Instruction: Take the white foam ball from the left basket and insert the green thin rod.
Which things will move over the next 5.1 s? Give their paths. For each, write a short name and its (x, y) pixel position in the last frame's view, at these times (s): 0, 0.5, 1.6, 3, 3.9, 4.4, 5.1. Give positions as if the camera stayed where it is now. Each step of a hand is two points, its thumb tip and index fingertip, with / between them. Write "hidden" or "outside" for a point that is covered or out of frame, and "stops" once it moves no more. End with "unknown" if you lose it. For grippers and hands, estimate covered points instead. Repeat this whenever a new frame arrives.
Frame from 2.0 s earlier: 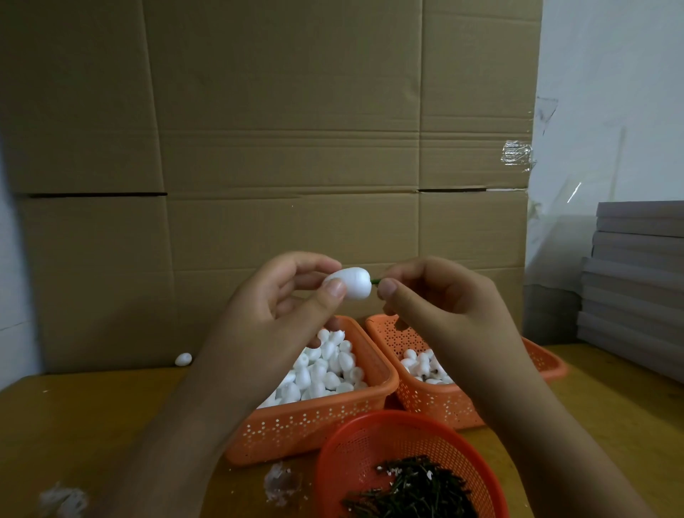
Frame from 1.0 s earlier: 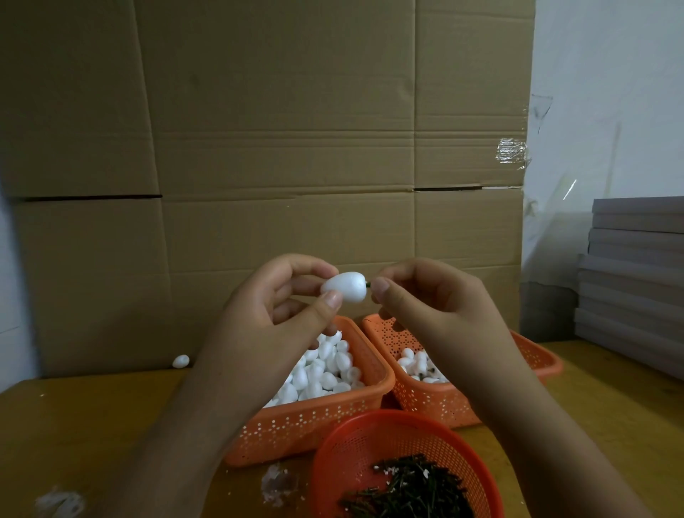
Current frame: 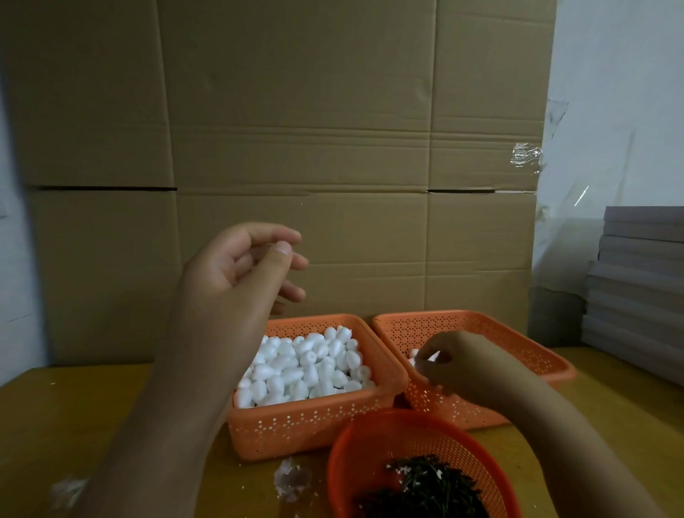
white foam ball: hidden hidden (369, 324) (336, 413) (326, 427) (359, 424) (370, 413)
left hand: (279, 243)/(304, 235) (235, 228)/(258, 221) (329, 283)/(337, 275) (328, 419)/(336, 404) (324, 439)/(333, 416) (348, 431)/(356, 408) (353, 400)/(381, 404)
right hand: (415, 361)/(412, 369) (350, 358)/(351, 360) (371, 336)/(368, 323) (405, 486)/(389, 465) (365, 425)/(355, 394) (355, 434)/(349, 407) (366, 428)/(359, 397)

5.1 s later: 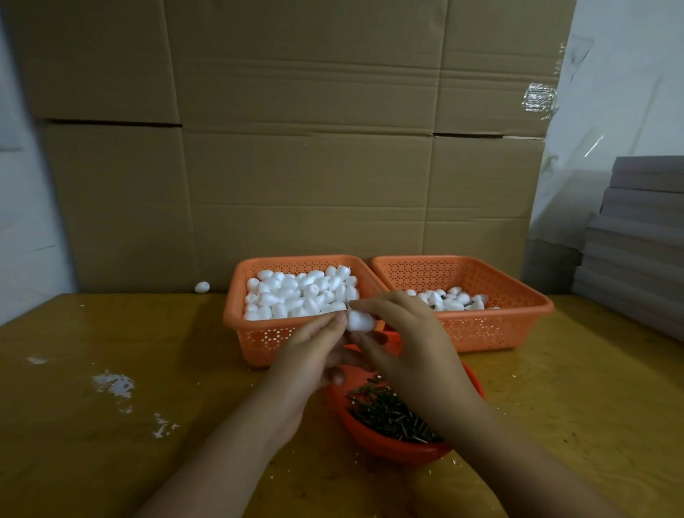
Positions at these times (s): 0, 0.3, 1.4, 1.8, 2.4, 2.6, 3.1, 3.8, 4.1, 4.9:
white foam ball: (359, 321) (353, 321) (368, 320) (364, 322) (353, 317) (355, 319) (361, 322) (322, 317) (335, 328) (343, 346)
left hand: (345, 311)/(369, 316) (343, 310)/(363, 308) (345, 314)/(361, 317) (353, 314)/(370, 318) (342, 309)/(371, 321) (344, 309)/(371, 316) (348, 315)/(368, 311) (331, 313)/(328, 309) (356, 327)/(342, 322) (365, 355)/(351, 339)
right hand: (355, 332)/(350, 307) (349, 334)/(350, 300) (358, 328)/(365, 312) (356, 332)/(358, 301) (359, 328)/(356, 308) (354, 328)/(353, 311) (353, 332)/(357, 303) (381, 350)/(369, 342) (384, 395)/(382, 383) (369, 337)/(370, 358)

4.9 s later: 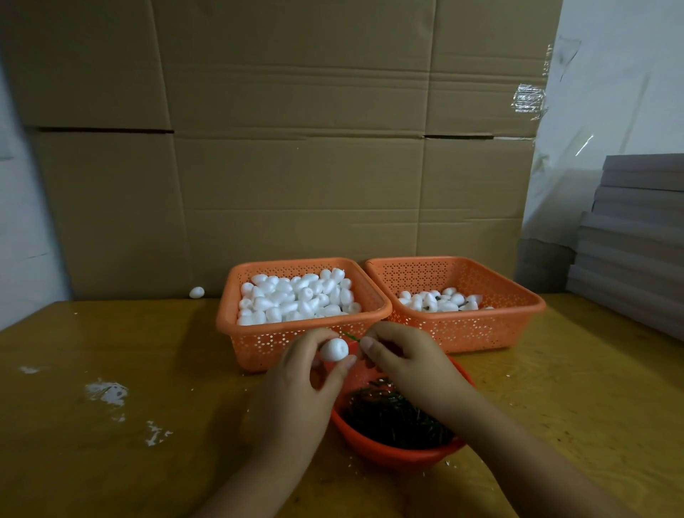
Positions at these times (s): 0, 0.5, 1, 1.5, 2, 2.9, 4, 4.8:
thin green rod: (354, 337) (352, 356) (354, 348) (357, 341) (354, 343) hidden hidden hidden
right hand: (361, 340)/(362, 361) (358, 351)/(375, 377) (352, 341)/(366, 367) (356, 334)/(365, 355) (358, 342)/(356, 347) (358, 336)/(362, 348) (351, 341)/(346, 329) (365, 337)/(348, 337)

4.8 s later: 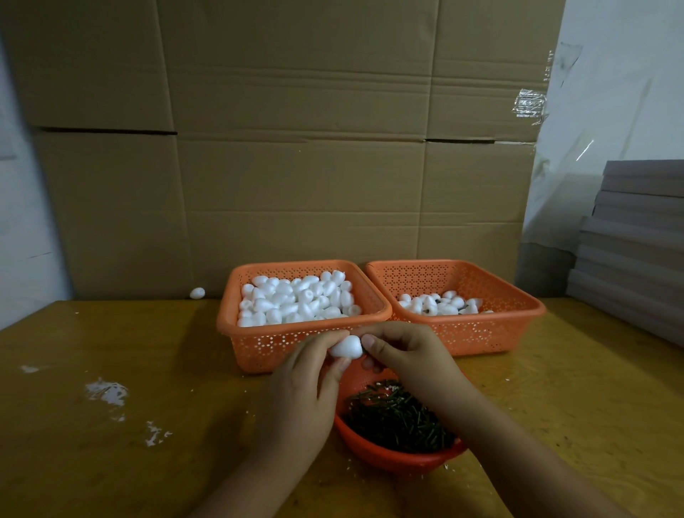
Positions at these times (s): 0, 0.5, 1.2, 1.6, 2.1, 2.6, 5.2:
white foam ball: (346, 347) (346, 349) (349, 353) (344, 353) (360, 347) hidden hidden
left hand: (348, 357)/(349, 334) (351, 361)/(349, 327) (353, 365)/(354, 338) (355, 365)/(353, 338) (343, 354)/(334, 327) (287, 350)/(297, 342) unknown
right hand: (364, 340)/(348, 340) (357, 347)/(347, 343) (357, 344)/(351, 341) (354, 350)/(346, 348) (363, 346)/(360, 346) (435, 278)/(429, 262) unknown

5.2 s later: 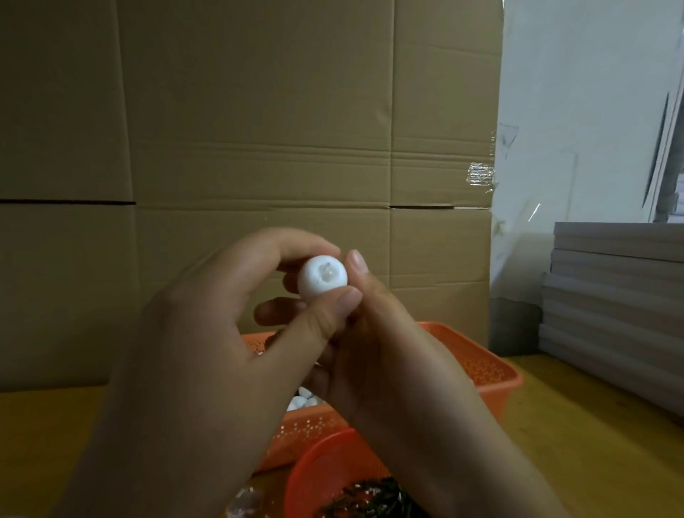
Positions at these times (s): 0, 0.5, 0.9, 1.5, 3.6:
white foam ball: hidden (303, 281) (306, 292) (331, 282) (320, 290)

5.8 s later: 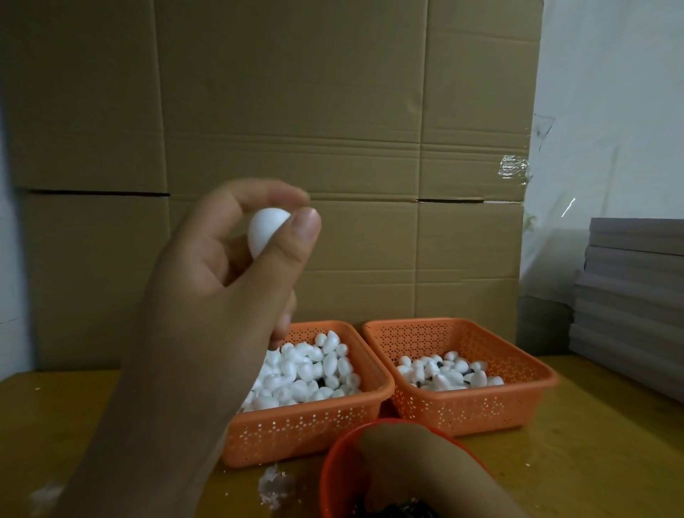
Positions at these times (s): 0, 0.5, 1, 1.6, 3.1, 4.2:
white foam ball: (269, 232) (283, 247) (300, 255) (331, 253) (362, 277) (357, 295)
thin green rod: hidden hidden hidden (382, 338) (382, 276) (378, 290)
left hand: (324, 210)/(314, 202) (281, 251)/(334, 223) (355, 271)/(357, 219) (361, 254)/(361, 237) (356, 259)/(387, 269) (355, 234)/(364, 308)

